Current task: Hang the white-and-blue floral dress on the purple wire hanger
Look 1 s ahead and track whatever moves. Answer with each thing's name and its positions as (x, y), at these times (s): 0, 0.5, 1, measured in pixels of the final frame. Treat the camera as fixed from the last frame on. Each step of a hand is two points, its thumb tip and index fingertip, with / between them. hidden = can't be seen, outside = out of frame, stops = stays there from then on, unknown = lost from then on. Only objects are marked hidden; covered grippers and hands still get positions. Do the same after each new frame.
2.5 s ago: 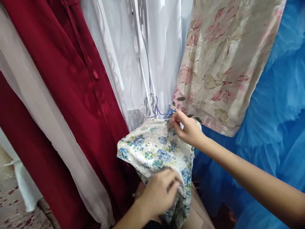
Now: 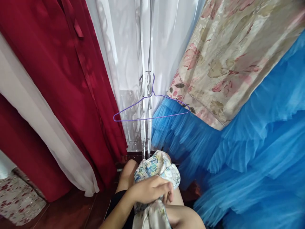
white-and-blue floral dress: (156, 178) (153, 188) (144, 144)
left hand: (170, 184)/(172, 201) (126, 156)/(124, 163) unknown
right hand: (156, 217)/(146, 208) (190, 173)/(170, 181) (171, 125)/(169, 111)

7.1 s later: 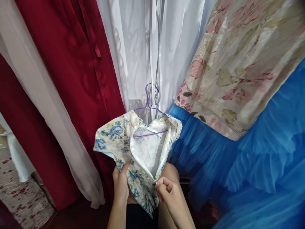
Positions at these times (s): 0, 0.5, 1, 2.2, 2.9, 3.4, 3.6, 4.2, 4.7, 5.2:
white-and-blue floral dress: (141, 156) (143, 153) (142, 153) (141, 147) (157, 183) (173, 209) (167, 210) (168, 172) (151, 155) (150, 147)
left hand: (129, 161)/(125, 157) (152, 185)/(151, 174) (153, 186)/(153, 190) (101, 118)/(103, 120) (138, 165)/(140, 171) (183, 199)/(189, 196) (173, 191)/(180, 187) (138, 172)/(132, 175) (119, 153)/(121, 154) (114, 130)/(116, 129)
right hand: (155, 183)/(157, 190) (151, 186)/(155, 193) (157, 150)/(158, 158) (153, 145)/(155, 149) (172, 182)/(167, 192) (175, 196)/(169, 193) (167, 216)/(164, 216) (187, 137)/(193, 143) (169, 124)/(166, 122) (179, 115)/(178, 119)

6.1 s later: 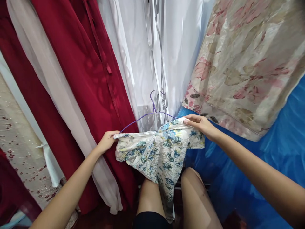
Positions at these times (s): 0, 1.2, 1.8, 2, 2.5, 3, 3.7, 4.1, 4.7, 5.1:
white-and-blue floral dress: (160, 156) (145, 190) (156, 174) (176, 162) (167, 167) (165, 161) (169, 153) stops
purple wire hanger: (154, 118) (123, 142) (162, 124) (183, 106) (164, 121) (172, 112) stops
left hand: (121, 136)/(122, 138) (126, 122)/(134, 125) (144, 125)/(154, 127) (126, 127)/(142, 125) (140, 148)/(133, 141) (150, 160)/(141, 154) (172, 177)/(163, 165) (175, 180)/(174, 171) (182, 179)/(183, 182) (186, 189)/(185, 192)
right hand: (185, 122)/(185, 123) (164, 165)/(157, 160) (210, 134)/(205, 137) (218, 122)/(213, 122) (209, 132)/(202, 134) (174, 157)/(174, 165) (175, 178)/(171, 188) (177, 177)/(178, 192) (176, 154)/(174, 163) (173, 123)/(181, 139)

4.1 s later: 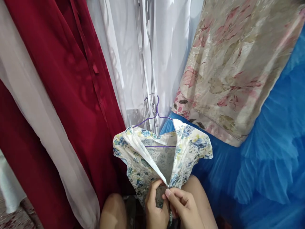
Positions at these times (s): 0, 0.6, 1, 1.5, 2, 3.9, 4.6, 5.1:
white-and-blue floral dress: (160, 162) (157, 162) (159, 162) (162, 155) (160, 158) hidden (158, 191) (150, 165)
left hand: (164, 192)/(163, 182) (171, 190)/(172, 194) (176, 200)/(174, 204) (152, 153)/(151, 141) (161, 137)/(162, 140) unknown
right hand: (165, 189)/(167, 206) (165, 163)/(162, 173) (162, 130)/(170, 147) (163, 142)/(159, 150) (162, 141)/(160, 149) unknown

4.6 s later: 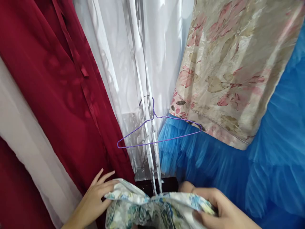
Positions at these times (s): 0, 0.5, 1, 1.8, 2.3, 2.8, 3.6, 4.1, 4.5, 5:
white-and-blue floral dress: (157, 210) (147, 177) (148, 177) (160, 184) (157, 185) (153, 187) (153, 192) (153, 194) (147, 184) (148, 184)
purple wire hanger: (157, 127) (157, 127) (157, 127) (154, 127) (152, 125) (150, 123) (150, 130) (150, 135) (149, 132) (149, 132)
left hand: (114, 196)/(117, 192) (109, 149)/(112, 149) (118, 134)/(120, 132) (127, 137)/(128, 140) unknown
right hand: (192, 202)/(183, 189) (167, 147)/(164, 137) (166, 154)/(171, 163) (200, 141)/(194, 133) unknown

